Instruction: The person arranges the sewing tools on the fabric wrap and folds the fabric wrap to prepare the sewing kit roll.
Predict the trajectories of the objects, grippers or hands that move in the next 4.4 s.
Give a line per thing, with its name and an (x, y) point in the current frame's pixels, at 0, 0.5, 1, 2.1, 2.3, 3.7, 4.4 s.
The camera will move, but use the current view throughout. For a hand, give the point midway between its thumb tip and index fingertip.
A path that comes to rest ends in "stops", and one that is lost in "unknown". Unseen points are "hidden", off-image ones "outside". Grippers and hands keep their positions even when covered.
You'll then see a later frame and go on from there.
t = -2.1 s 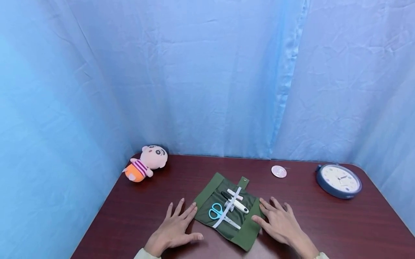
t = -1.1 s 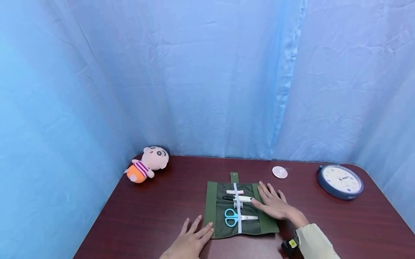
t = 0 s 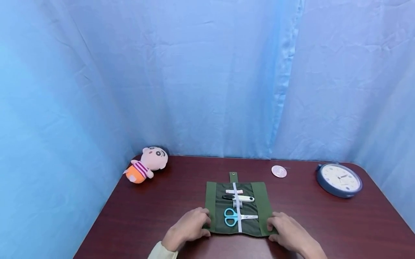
green fabric sewing kit wrap: (239, 209) (238, 205) (238, 204) (238, 204) (238, 205) (237, 204) (235, 218)
left hand: (213, 231) (213, 218) (213, 215) (212, 216) (212, 219) (213, 220) (204, 220)
right hand: (272, 234) (270, 219) (272, 216) (270, 220) (273, 221) (272, 218) (267, 214)

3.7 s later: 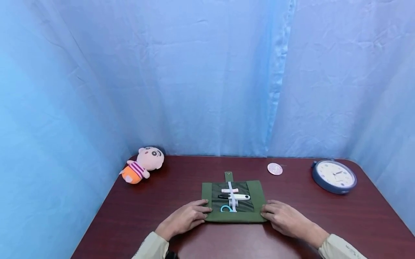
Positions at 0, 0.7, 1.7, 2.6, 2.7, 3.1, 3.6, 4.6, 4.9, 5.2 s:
green fabric sewing kit wrap: (233, 202) (231, 216) stops
left hand: (210, 219) (200, 219) (201, 208) (202, 210) (202, 210) (206, 205) (216, 209) (227, 223) unknown
right hand: (268, 215) (263, 212) (263, 204) (262, 205) (262, 206) (260, 206) (253, 216) (255, 225) (253, 210) (239, 194)

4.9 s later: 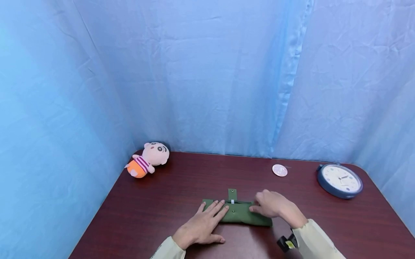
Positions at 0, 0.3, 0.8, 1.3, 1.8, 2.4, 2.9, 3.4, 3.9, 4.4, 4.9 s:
right hand: (257, 210) (244, 193) (238, 193) (237, 196) (238, 201) (238, 208) (238, 209) (237, 208) (237, 210) (235, 217) (236, 212)

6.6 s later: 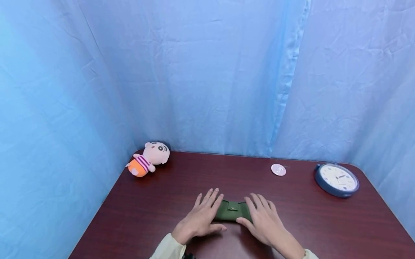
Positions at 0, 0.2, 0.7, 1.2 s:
left hand: (227, 210) (229, 213) (230, 219) unknown
right hand: (243, 207) (243, 214) (247, 219) (248, 219)

